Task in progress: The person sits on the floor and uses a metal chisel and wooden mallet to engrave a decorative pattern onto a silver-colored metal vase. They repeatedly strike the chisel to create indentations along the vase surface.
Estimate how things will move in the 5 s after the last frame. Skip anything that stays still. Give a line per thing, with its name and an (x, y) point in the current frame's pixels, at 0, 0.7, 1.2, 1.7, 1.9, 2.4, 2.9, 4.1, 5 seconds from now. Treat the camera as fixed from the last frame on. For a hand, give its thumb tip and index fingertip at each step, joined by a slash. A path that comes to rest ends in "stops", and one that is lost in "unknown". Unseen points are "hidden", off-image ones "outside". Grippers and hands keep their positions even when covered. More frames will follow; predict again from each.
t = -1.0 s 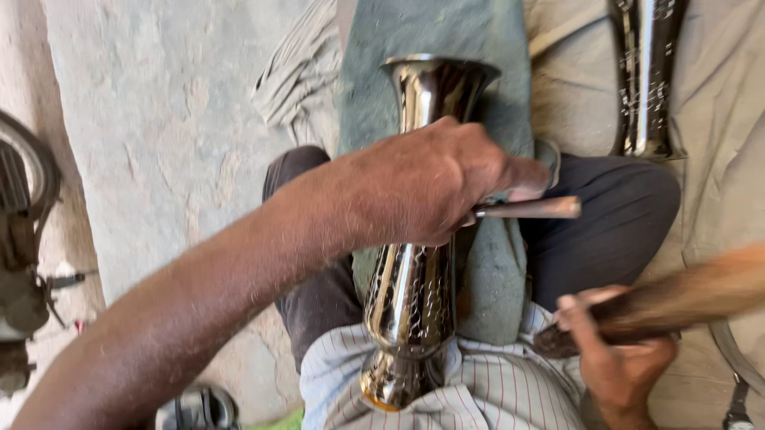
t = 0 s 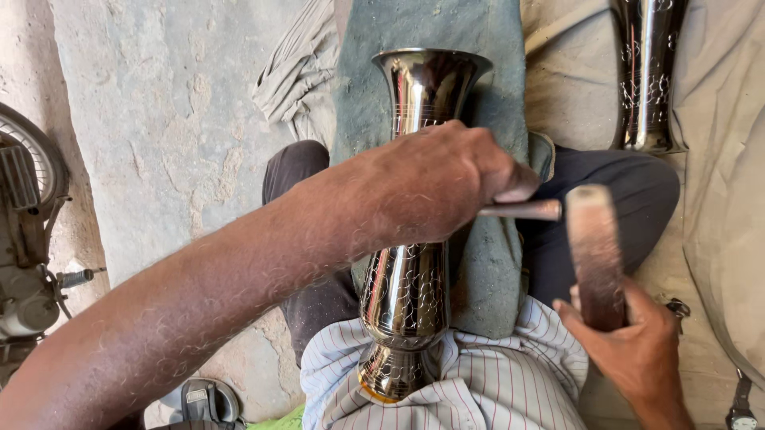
metal chisel: (516, 210) (469, 156) (483, 165) (508, 193) (514, 221) (355, 233) (348, 221) (385, 173) (379, 192)
wooden mallet: (595, 257) (711, 227) (609, 165) (633, 233) (623, 250) (555, 304) hidden (495, 46) outside
left hand: (493, 183)/(506, 201) (444, 201)/(451, 179) (446, 193)/(474, 168) (476, 185)/(508, 174) (488, 194)/(498, 203) (386, 257)/(377, 229) (375, 241)/(358, 211) (418, 202)/(381, 168) (417, 208)/(381, 200)
right hand: (566, 305)/(582, 297) (634, 243)/(644, 261) (640, 230)/(654, 209) (590, 283)/(604, 272) (571, 294)/(581, 290) (531, 308)/(550, 273) (426, 262)/(438, 183) (677, 69)/outside (699, 38)/outside

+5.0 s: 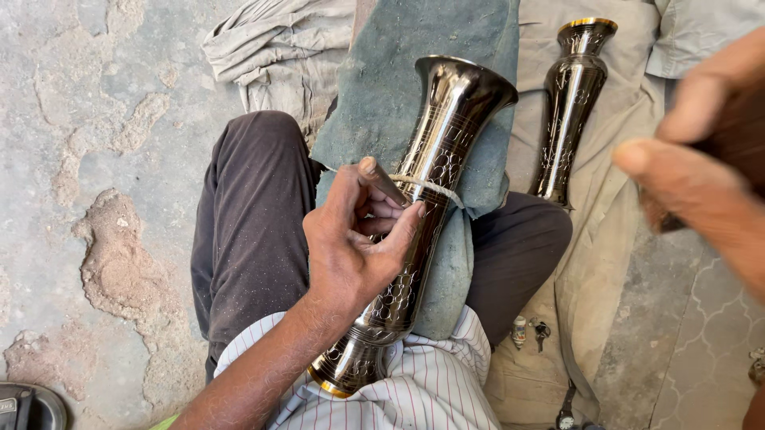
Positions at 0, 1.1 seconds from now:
metal chisel: (386, 184) (451, 164)
wooden mallet: (723, 143) (647, 105)
left hand: (417, 206)/(387, 191) (441, 214)/(447, 159)
right hand: (644, 136)/(667, 100) (631, 191)/(632, 169)

